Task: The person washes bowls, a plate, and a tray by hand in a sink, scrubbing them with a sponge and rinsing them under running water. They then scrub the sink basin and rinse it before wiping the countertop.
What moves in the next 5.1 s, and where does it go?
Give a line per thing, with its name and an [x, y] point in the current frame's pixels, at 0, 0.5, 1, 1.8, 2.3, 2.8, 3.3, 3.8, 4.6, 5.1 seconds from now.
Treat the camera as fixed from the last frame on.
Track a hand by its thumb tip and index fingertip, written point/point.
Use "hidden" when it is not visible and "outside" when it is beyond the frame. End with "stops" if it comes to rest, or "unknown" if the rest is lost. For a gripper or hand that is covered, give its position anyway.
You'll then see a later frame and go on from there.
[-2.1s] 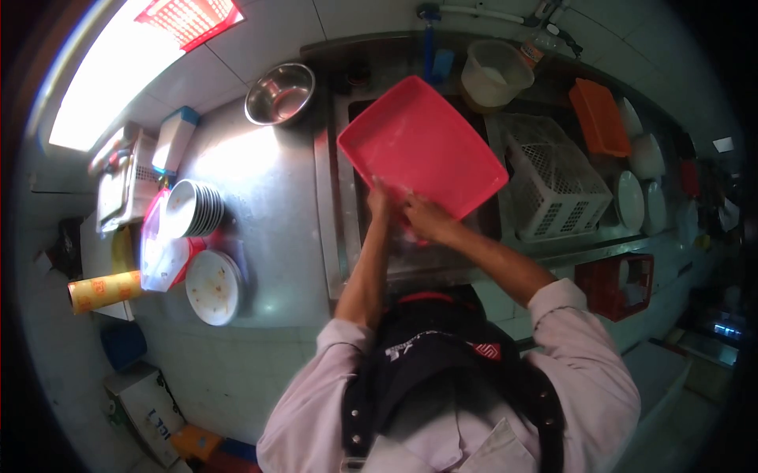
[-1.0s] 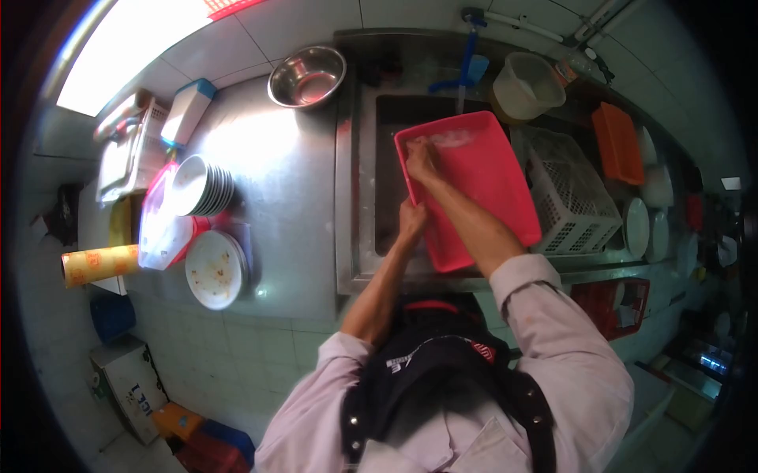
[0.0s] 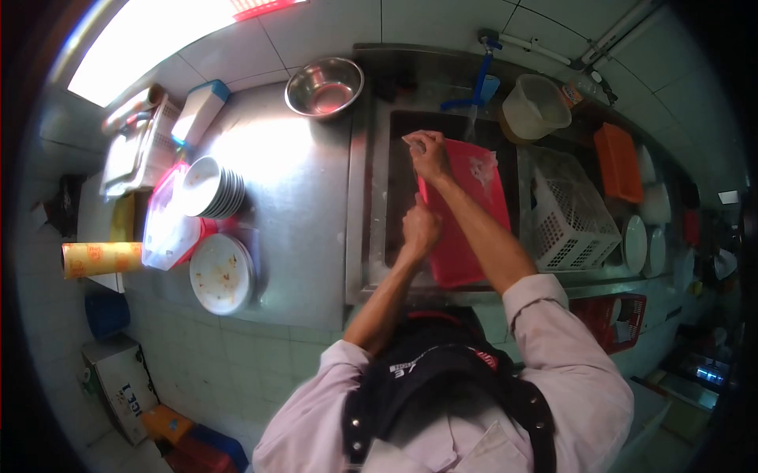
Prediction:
red plastic tray: [463, 210] [438, 200] [461, 192] [453, 192] [438, 198] [431, 197] [451, 154] [449, 192] [455, 210] [455, 210]
dishwashing sponge cloth: [417, 141] [439, 169] [495, 155] [496, 148] [462, 151] [474, 194] [482, 226] [501, 238] [521, 126] [545, 99]
left hand: [433, 208]/[419, 195] [437, 209]/[411, 171] [456, 160]/[447, 154] [432, 181]/[430, 192] [401, 197]/[409, 203] [392, 206]/[403, 210] [474, 199]/[458, 186] [474, 211]/[470, 208] [387, 220]/[387, 222] [217, 308]/[215, 316]
right hand: [414, 143]/[411, 137] [432, 172]/[432, 169] [485, 159]/[484, 155] [483, 149]/[480, 137] [444, 160]/[442, 137] [469, 150]/[462, 136] [481, 228]/[469, 218] [510, 238]/[500, 229] [529, 143]/[526, 134] [536, 109]/[529, 98]

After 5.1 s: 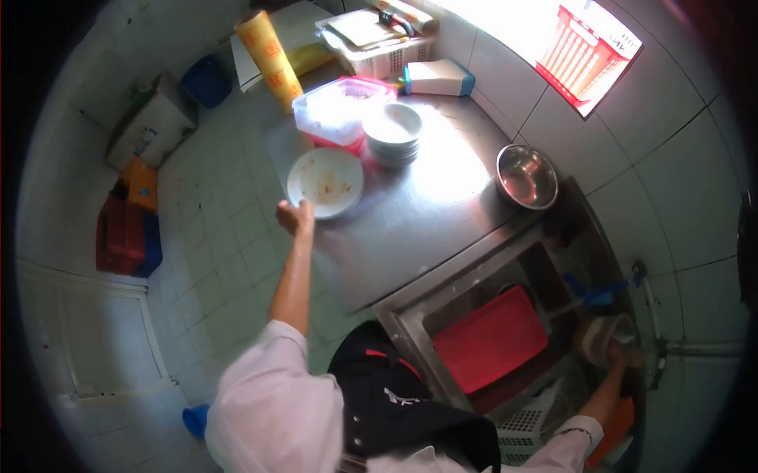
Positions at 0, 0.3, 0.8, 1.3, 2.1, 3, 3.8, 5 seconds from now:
stack of white bowls: [392, 132] [392, 132] [400, 134] [422, 150] [450, 162] stops
left hand: [298, 198]/[288, 198] [376, 147]/[366, 149] [382, 127]/[384, 130] [403, 134]/[405, 140] [442, 158]/[431, 138] [418, 214]/[414, 193] [503, 314]/[510, 311] [489, 292]/[479, 293]
right hand: [607, 342]/[611, 331] [602, 340]/[605, 331] [597, 344]/[600, 336] [596, 343]/[598, 337] [582, 314]/[581, 316] [492, 302]/[502, 294] [551, 297]/[548, 295] [535, 348]/[536, 351]

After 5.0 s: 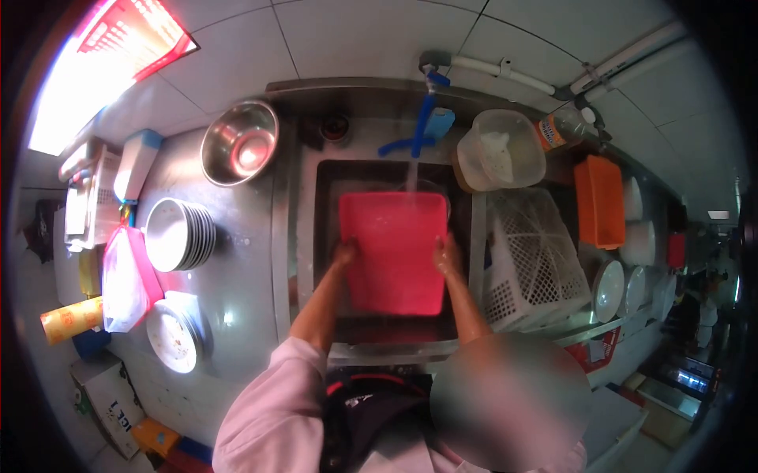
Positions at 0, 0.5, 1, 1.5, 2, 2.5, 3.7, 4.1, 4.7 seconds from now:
red plastic tray: [394, 252] [404, 242] [409, 247] [399, 254] [403, 275] [404, 263] [411, 268] [413, 251] [393, 230]
left hand: [354, 230]/[353, 235] [358, 224]/[358, 234] [366, 233]/[362, 239] [352, 233]/[352, 243] [360, 252]/[368, 256] [361, 247]/[368, 244] [409, 192]/[407, 188] [404, 175]/[407, 177] [353, 176]/[361, 179]
right hand: [437, 234]/[445, 229] [451, 94]/[460, 74] [443, 79]/[432, 65] [430, 132]/[452, 98] [451, 280]/[459, 261] [458, 275]/[462, 255] [463, 257]/[450, 254] [497, 121]/[492, 104] [438, 75]/[442, 79]

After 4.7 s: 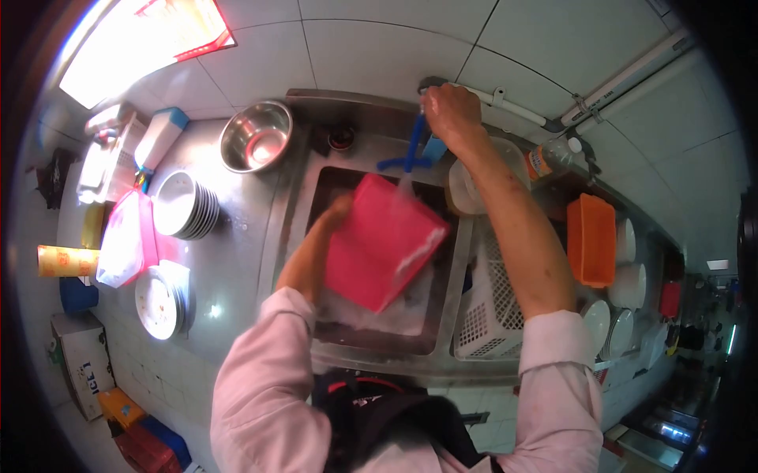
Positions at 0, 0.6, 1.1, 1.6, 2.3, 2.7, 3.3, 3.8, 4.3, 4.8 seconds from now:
red plastic tray: [381, 242] [370, 241] [357, 255] [276, 256] [232, 278] [222, 282] [217, 292] [56, 289] [107, 74] [175, 62]
left hand: [353, 187]/[360, 192] [323, 192]/[329, 206] [303, 209]/[321, 228] [221, 266]/[247, 252] [192, 310]/[207, 296] [189, 314]/[209, 307] [204, 325]/[195, 309] [62, 361]/[48, 338] [110, 85]/[103, 81] [155, 59]/[153, 51]
right hand: [431, 97]/[434, 101] [435, 99]/[433, 98] [420, 92]/[422, 91] [392, 235]/[395, 232] [363, 263]/[368, 257] [362, 269]/[372, 245] [369, 257]/[377, 247] [370, 258]/[378, 250] [369, 254]/[379, 251] [360, 264]/[365, 270]

